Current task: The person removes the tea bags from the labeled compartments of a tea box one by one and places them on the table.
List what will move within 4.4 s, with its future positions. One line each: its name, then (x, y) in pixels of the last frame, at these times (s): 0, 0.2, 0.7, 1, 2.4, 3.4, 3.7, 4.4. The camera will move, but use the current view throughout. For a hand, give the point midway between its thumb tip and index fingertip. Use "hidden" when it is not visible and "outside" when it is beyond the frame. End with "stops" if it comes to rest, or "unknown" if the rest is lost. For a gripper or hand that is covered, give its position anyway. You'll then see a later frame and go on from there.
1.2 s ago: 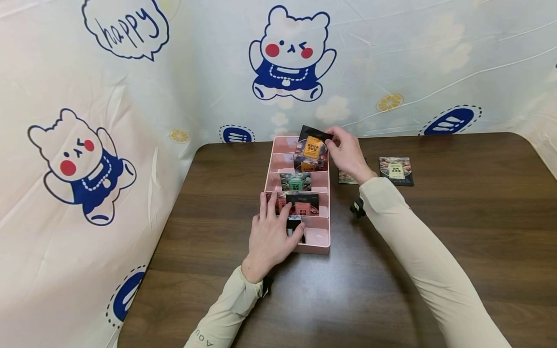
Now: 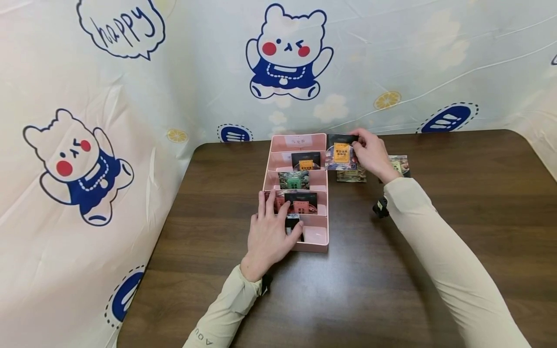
dark tea bag with orange label: (342, 152) (350, 152) (373, 152) (391, 153) (433, 164) stops
right hand: (344, 137) (352, 137) (375, 136) (392, 136) (433, 147) (437, 151) stops

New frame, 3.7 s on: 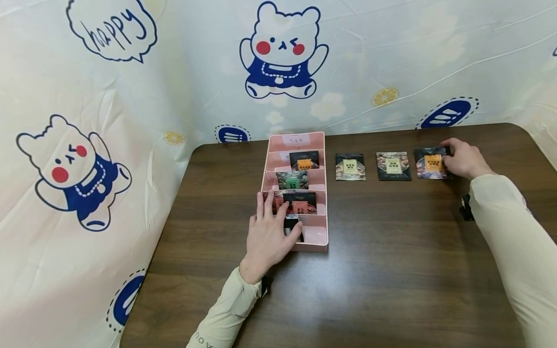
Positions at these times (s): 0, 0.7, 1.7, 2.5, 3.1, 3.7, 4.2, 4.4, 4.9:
right hand: (437, 149) (437, 150) (432, 149) (375, 137) (321, 140) (305, 151) (303, 154) stops

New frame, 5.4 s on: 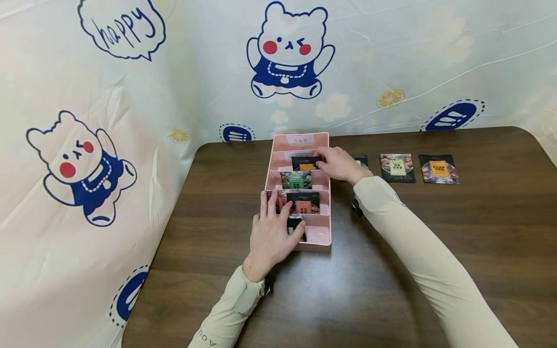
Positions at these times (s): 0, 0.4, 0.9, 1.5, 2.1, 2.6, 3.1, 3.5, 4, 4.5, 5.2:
dark tea bag with orange label: (305, 164) (306, 164) (306, 164) (306, 164) (306, 164) (306, 164) (305, 163) (307, 160) (308, 157) (310, 147) (326, 145)
right hand: (307, 161) (306, 162) (305, 160) (305, 160) (305, 160) (306, 160) (306, 159) (308, 154) (310, 148) (314, 138) (331, 133)

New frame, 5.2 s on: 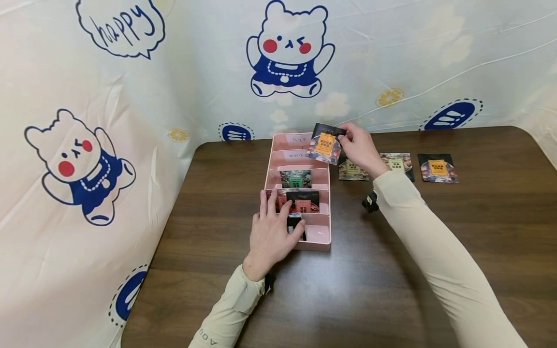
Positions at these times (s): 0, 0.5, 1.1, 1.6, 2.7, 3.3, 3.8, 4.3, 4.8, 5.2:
dark tea bag with orange label: (326, 144) (341, 147) (352, 151) (355, 165) (357, 192) (358, 198) (357, 201) (357, 202) (357, 203) (350, 206)
right hand: (330, 132) (343, 133) (355, 138) (355, 152) (358, 178) (360, 185) stops

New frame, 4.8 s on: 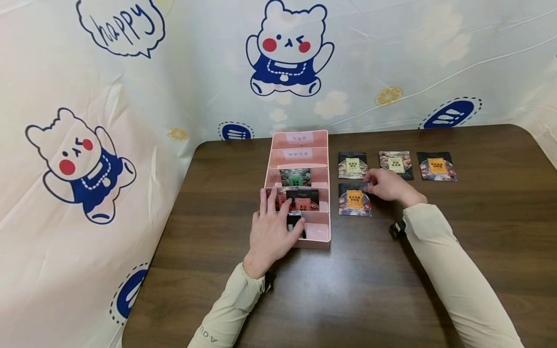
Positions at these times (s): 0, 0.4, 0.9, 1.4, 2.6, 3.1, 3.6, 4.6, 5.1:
right hand: (357, 186) (358, 184) (351, 177) (329, 159) (300, 170) (296, 171) (296, 178) (297, 180) (301, 174)

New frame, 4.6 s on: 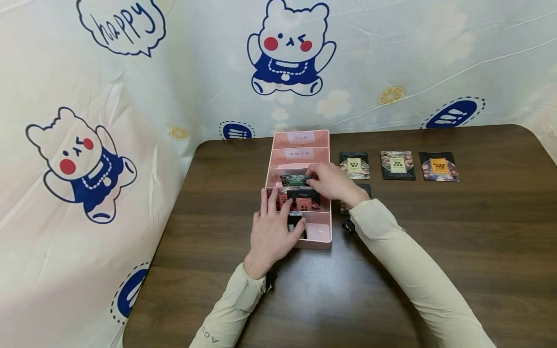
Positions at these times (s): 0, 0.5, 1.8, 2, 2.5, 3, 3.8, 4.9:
dark tea bag with green label: (295, 180) (299, 178) (313, 166) (315, 164) (324, 168) (330, 169) (345, 172) (373, 179)
right hand: (298, 180) (302, 174) (318, 154) (320, 153) (328, 155) (335, 157) (350, 157) (376, 162)

